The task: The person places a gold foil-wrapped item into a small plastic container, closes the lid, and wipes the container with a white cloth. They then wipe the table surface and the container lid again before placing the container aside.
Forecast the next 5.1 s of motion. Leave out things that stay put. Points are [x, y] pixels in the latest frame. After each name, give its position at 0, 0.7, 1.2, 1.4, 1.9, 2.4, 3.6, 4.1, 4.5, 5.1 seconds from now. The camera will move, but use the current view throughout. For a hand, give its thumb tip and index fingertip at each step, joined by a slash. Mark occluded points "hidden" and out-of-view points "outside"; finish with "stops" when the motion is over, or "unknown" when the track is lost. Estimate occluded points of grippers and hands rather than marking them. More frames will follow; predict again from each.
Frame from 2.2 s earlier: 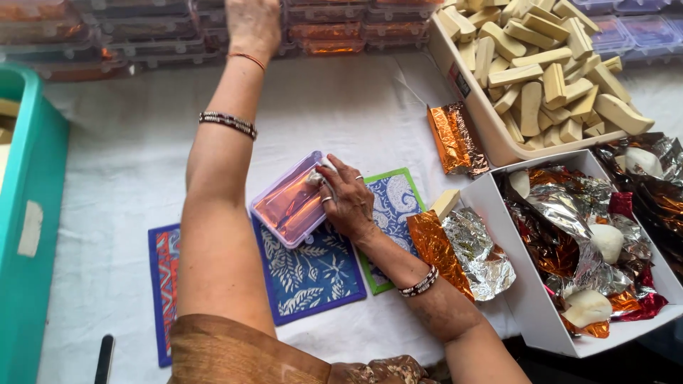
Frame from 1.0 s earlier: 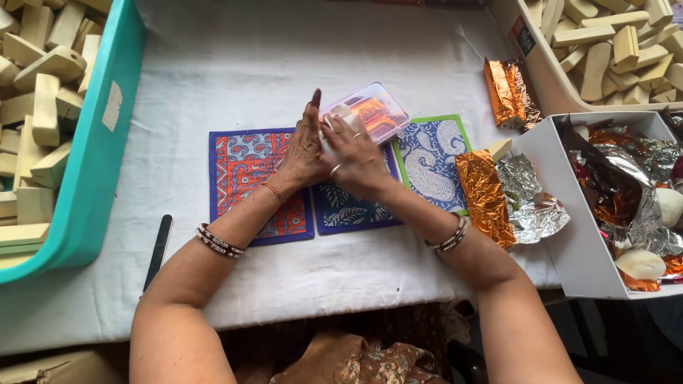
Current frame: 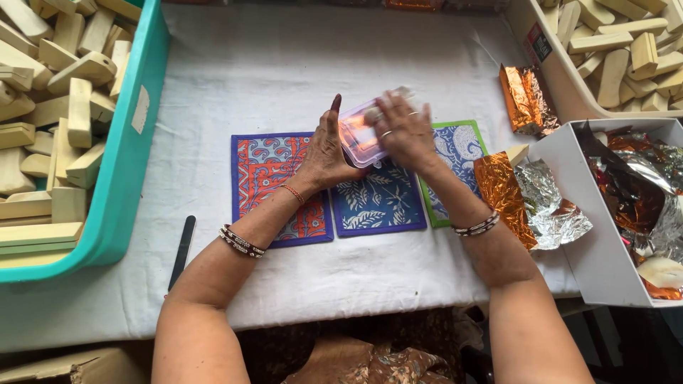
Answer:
clear purple plastic container with orange foil packets: [374, 130] [363, 122] [364, 131] [348, 114] [364, 125] [379, 139] [375, 135] [363, 121] [368, 119] [373, 120]
white cloth: [382, 110] [402, 107] [410, 95] [400, 114] [414, 91] [418, 89] [428, 89] [366, 104] [363, 121] [418, 96]
left hand: [366, 171]/[336, 94] [351, 137]/[319, 93] [327, 114]/[323, 97] [308, 108]/[303, 95] [323, 112]/[323, 100] [358, 143]/[357, 123] [347, 126]/[331, 100] [346, 128]/[327, 99] [338, 118]/[326, 99] [356, 135]/[332, 95]
right hand: [374, 122]/[379, 100] [410, 108]/[408, 90] [423, 101]/[398, 98] [412, 108]/[391, 103] [422, 107]/[406, 94] [439, 102]/[409, 95] [421, 96]/[424, 87] [362, 132]/[362, 101] [357, 141]/[344, 119] [419, 99]/[413, 86]

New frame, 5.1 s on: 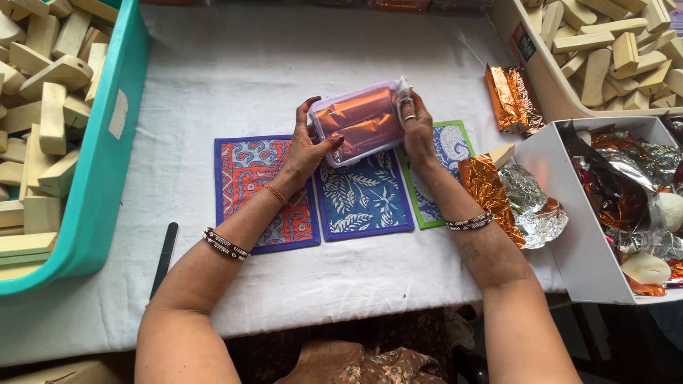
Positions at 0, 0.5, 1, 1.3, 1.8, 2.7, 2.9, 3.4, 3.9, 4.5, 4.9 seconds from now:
clear purple plastic container with orange foil packets: [360, 123] [341, 120] [368, 145] [349, 126] [363, 137] [366, 138] [353, 122] [337, 105] [362, 131] [356, 126] [345, 112]
white cloth: [404, 98] [393, 107] [395, 98] [399, 95] [396, 92] [401, 98] [391, 107] [390, 104] [410, 96] [391, 90] [396, 112]
left hand: [343, 139]/[317, 98] [303, 113]/[296, 100] [332, 126]/[330, 109] [309, 116]/[305, 102] [326, 122]/[322, 105] [353, 148]/[334, 120] [344, 138]/[317, 111] [289, 112]/[300, 107] [335, 128]/[327, 123] [341, 133]/[312, 104] [311, 113]/[294, 90]
right hand: [406, 101]/[400, 88] [399, 110]/[380, 100] [413, 102]/[383, 98] [406, 109]/[384, 101] [408, 104]/[384, 100] [412, 102]/[389, 99] [397, 108]/[371, 113] [386, 121]/[383, 98] [401, 104]/[402, 95] [381, 110]/[389, 79] [407, 104]/[388, 96]

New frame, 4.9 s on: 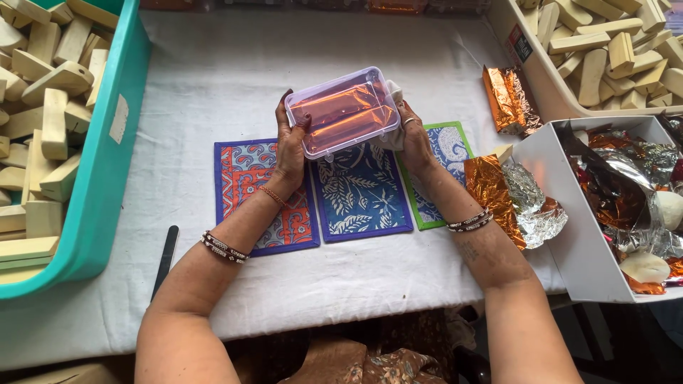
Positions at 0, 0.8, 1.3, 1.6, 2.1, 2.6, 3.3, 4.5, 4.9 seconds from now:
clear purple plastic container with orange foil packets: [343, 112] [330, 110] [344, 113] [354, 120] [341, 115] [326, 105] [362, 122] [328, 110] [368, 145]
white cloth: [394, 112] [385, 124] [396, 119] [400, 113] [378, 108] [382, 116] [333, 132] [384, 122] [396, 96]
left hand: [308, 114]/[291, 91] [294, 111]/[279, 95] [305, 113]/[293, 99] [312, 118]/[306, 119] [331, 129]/[319, 113] [300, 113]/[297, 108] [337, 132]/[316, 105] [286, 107]/[282, 101] [326, 122]/[328, 110]
right hand: [405, 103]/[385, 96] [401, 107]/[377, 104] [408, 105]/[383, 98] [409, 102]/[388, 92] [388, 114]/[369, 107] [376, 117]/[375, 98] [335, 153]/[336, 126] [399, 107]/[376, 103] [417, 99]/[390, 99]

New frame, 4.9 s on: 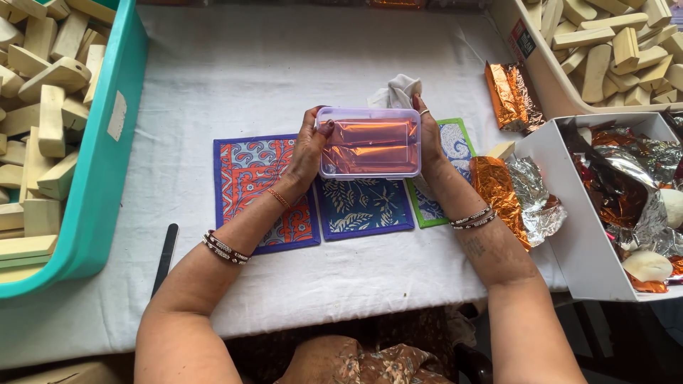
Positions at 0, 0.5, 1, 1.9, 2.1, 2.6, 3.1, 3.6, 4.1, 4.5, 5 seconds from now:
clear purple plastic container with orange foil packets: [369, 143] [340, 110] [355, 118] [367, 123] [363, 116] [365, 118] [341, 96] [387, 125] [348, 98] [369, 114] [368, 110]
white cloth: [398, 94] [393, 117] [394, 106] [419, 93] [340, 120] [413, 95] [387, 125] [416, 82] [386, 138] [411, 115] [411, 118]
left hand: [328, 119]/[330, 107] [305, 110]/[293, 103] [348, 141]/[326, 113] [340, 125]/[329, 120] [339, 126]/[326, 117] [342, 130]/[328, 115] [310, 113]/[308, 109] [346, 128]/[344, 117] [314, 113]/[304, 103] [344, 131]/[329, 118] [335, 126]/[341, 129]
right hand: [420, 97]/[392, 97] [399, 105]/[385, 99] [401, 105]/[374, 108] [405, 101]/[409, 90] [336, 152]/[346, 107] [411, 98]/[407, 92] [403, 103]/[380, 97] [441, 91]/[403, 87] [406, 105]/[375, 102] [422, 98]/[404, 95] [427, 103]/[402, 94]

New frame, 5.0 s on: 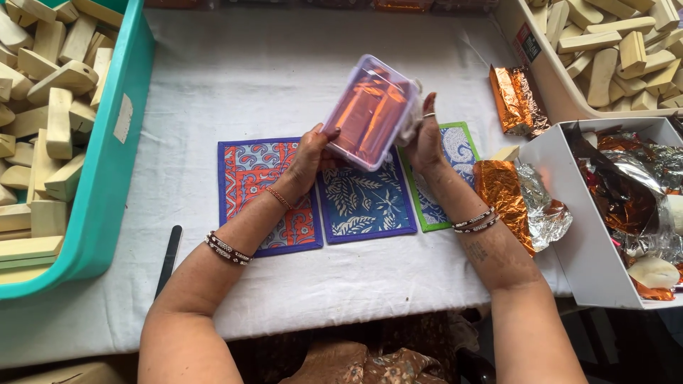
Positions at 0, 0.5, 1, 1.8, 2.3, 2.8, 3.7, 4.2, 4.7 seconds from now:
clear purple plastic container with orange foil packets: [368, 112] [350, 97] [361, 125] [354, 111] [368, 143] [328, 117] [353, 122] stops
white cloth: [411, 119] [391, 115] [403, 101] [402, 88] [403, 91] [384, 118] [401, 110] [387, 106] [390, 105]
left hand: [335, 128]/[341, 131] [340, 132]/[334, 123] [335, 126]/[320, 107] [340, 131]/[322, 114] [344, 137]/[316, 101] [292, 114]/[286, 109] [315, 122]/[309, 118] [346, 138]/[316, 112] [297, 111]/[277, 96]
right hand: [428, 105]/[402, 96] [382, 121]/[383, 100] [398, 111]/[397, 96] [390, 108]/[399, 87] [412, 101]/[403, 92] [391, 115]/[377, 107] [398, 109]/[388, 103] [387, 114]/[371, 113] [386, 122]/[382, 107]

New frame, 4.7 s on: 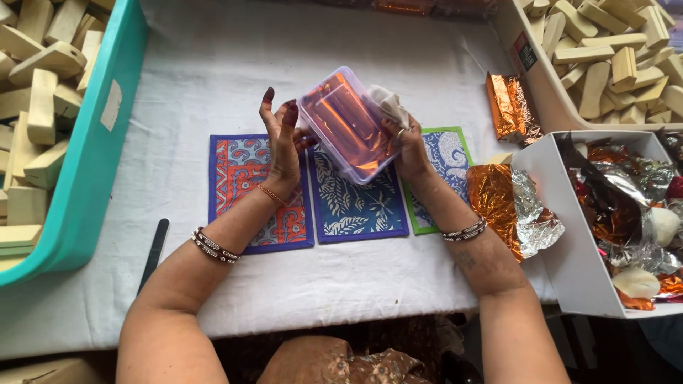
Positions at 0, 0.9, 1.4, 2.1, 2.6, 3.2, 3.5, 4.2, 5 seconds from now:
clear purple plastic container with orange foil packets: [348, 125] [348, 117] [350, 115] [357, 115] [333, 97] [354, 115] [324, 95] [350, 117] [328, 100]
white cloth: [388, 106] [341, 121] [353, 123] [409, 90] [385, 123] [404, 88] [376, 126] [406, 99] [399, 117]
left hand: [295, 107]/[275, 90] [324, 123]/[304, 102] [328, 125]/[305, 100] [321, 120]/[308, 98] [298, 107]/[287, 90] [313, 116]/[300, 96] [289, 108]/[279, 94] [309, 114]/[304, 98] [305, 113]/[278, 94]
right hand: [383, 123]/[380, 107] [338, 145]/[341, 121] [353, 139]/[348, 113] [413, 102]/[400, 92] [396, 105]/[378, 98] [418, 103]/[396, 93] [389, 110]/[370, 102] [411, 103]/[386, 97] [414, 106]/[397, 100]

